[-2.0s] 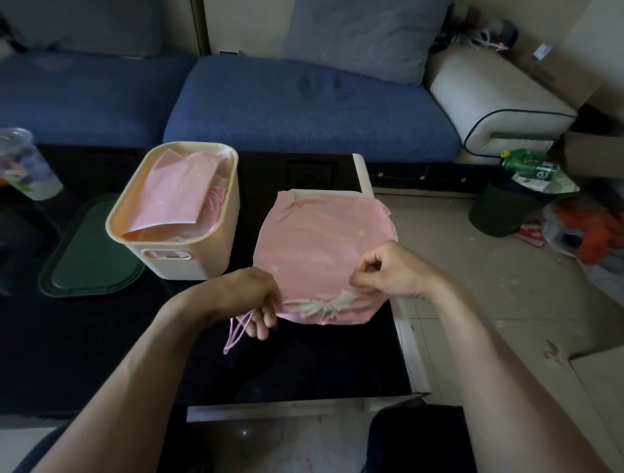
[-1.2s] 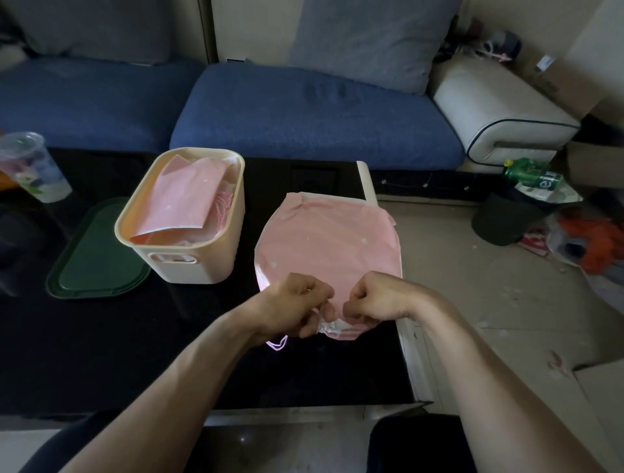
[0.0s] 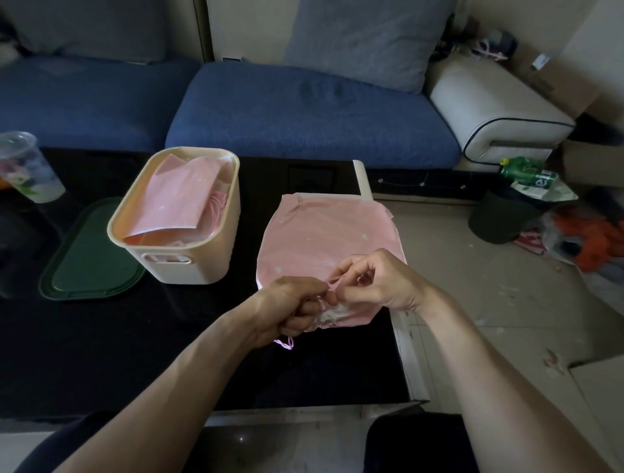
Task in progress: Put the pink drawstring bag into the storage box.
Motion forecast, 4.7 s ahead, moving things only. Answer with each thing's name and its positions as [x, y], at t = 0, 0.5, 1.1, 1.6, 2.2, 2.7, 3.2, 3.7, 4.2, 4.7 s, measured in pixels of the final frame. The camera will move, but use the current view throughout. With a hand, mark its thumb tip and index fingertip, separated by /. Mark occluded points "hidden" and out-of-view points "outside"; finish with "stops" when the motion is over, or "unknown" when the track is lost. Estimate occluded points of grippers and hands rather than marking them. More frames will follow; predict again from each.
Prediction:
left hand: [325, 286]/[332, 303] [315, 290]/[320, 307] [309, 282]/[323, 298] [299, 260]/[311, 272] [307, 271]/[312, 284] [304, 272]/[299, 274] [302, 266]/[300, 275] [302, 269]/[303, 286] [278, 252]/[277, 271] [269, 260]/[265, 281]
right hand: [339, 296]/[335, 296] [326, 301]/[337, 299] [306, 258]/[309, 262] [311, 286]/[309, 277] [312, 293]/[318, 290] [310, 285]/[320, 285] [309, 285]/[316, 284] [303, 291]/[309, 282] [320, 326]/[331, 326] [310, 304]/[317, 306]

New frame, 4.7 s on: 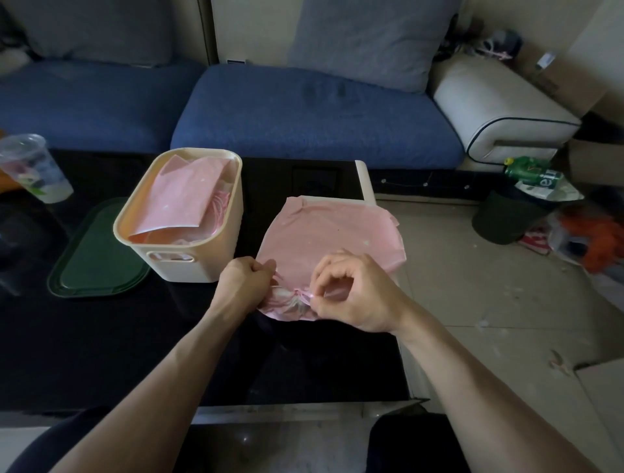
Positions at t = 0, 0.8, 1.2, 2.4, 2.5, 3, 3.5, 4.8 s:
pink drawstring bag: [329, 252] [327, 254] [329, 259] [325, 289] [327, 283] [327, 291] [332, 264] [178, 159]
left hand: [270, 258]/[267, 279] [257, 254]/[251, 270] [252, 246]/[249, 258] [258, 228]/[276, 253] [273, 243]/[285, 266] [325, 324]/[329, 285] [289, 280]/[296, 287] [214, 215]/[147, 156]
right hand: [310, 301]/[317, 303] [319, 293]/[349, 307] [307, 255]/[341, 280] [366, 294]/[378, 281] [368, 278]/[385, 258] [361, 288]/[377, 255] [392, 250]/[383, 221] [194, 160]/[215, 152]

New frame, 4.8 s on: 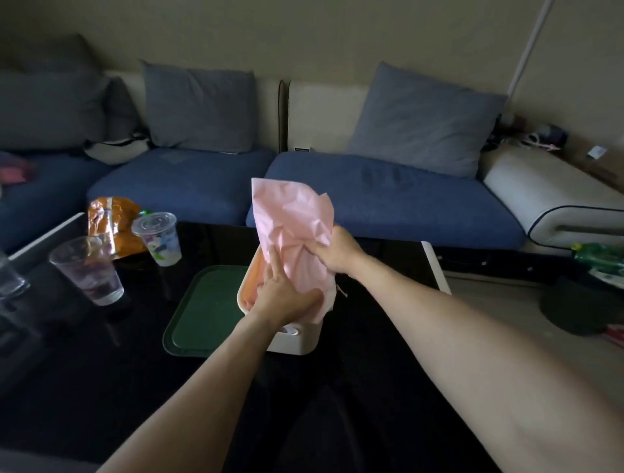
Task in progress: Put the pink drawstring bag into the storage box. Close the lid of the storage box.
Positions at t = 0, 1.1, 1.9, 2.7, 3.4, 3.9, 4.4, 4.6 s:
pink drawstring bag: [293, 244] [383, 274] [364, 285] [341, 287] [341, 286] [379, 298] stops
cream plastic storage box: [286, 307] [358, 301] [351, 303] stops
dark green box lid: [210, 310] [210, 310] [210, 310] [214, 308] [265, 189] [346, 261] [358, 276] [363, 272]
left hand: [321, 294]/[271, 241] [340, 304]/[349, 267] [336, 305]/[339, 269] [253, 340]/[220, 320] [195, 188]/[197, 193] [296, 254]/[300, 257] [320, 255]/[290, 242] [353, 312]/[337, 271]
right hand: [302, 243]/[315, 236] [389, 295]/[380, 249] [368, 294]/[353, 289] [341, 298]/[358, 272] [341, 294]/[390, 254] [398, 271]/[389, 264] [411, 277]/[420, 274] [416, 259]/[418, 264]

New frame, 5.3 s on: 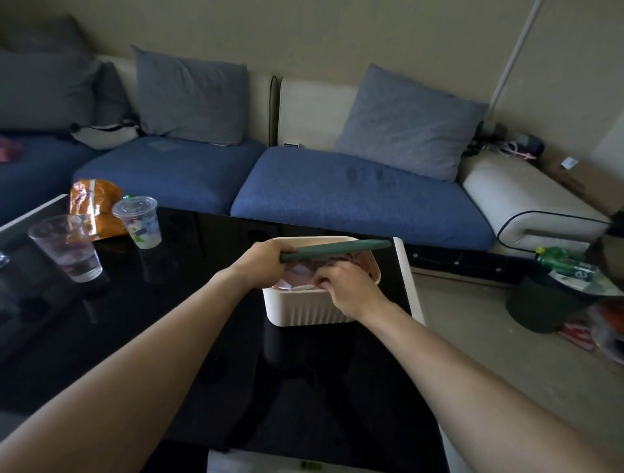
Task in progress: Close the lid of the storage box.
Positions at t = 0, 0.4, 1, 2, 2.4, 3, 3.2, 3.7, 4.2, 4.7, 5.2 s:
cream plastic storage box: [317, 288] [317, 288] [317, 288] [323, 303] [323, 306] [320, 317] [321, 317] [322, 316] stops
dark green box lid: [330, 251] [330, 258] [321, 263] [325, 275] [326, 278] [324, 288] [324, 289] [326, 289] [327, 288] [323, 286] [326, 281]
left hand: [292, 260]/[298, 248] [297, 283]/[299, 254] [300, 294]/[286, 268] [271, 255]/[267, 284] [280, 244]/[269, 257] [281, 247]/[277, 266] [278, 249]/[278, 267] [264, 260]/[263, 269] [265, 262]/[262, 274] [326, 325]/[325, 294] [294, 273]/[277, 247]
right hand: [321, 282]/[313, 284] [336, 291]/[318, 286] [365, 286]/[378, 262] [377, 316]/[380, 301] [370, 278]/[373, 278] [369, 269]/[363, 283] [376, 265]/[376, 286] [377, 261]/[376, 284] [382, 271]/[378, 263] [383, 268]/[379, 262] [385, 266]/[381, 259]

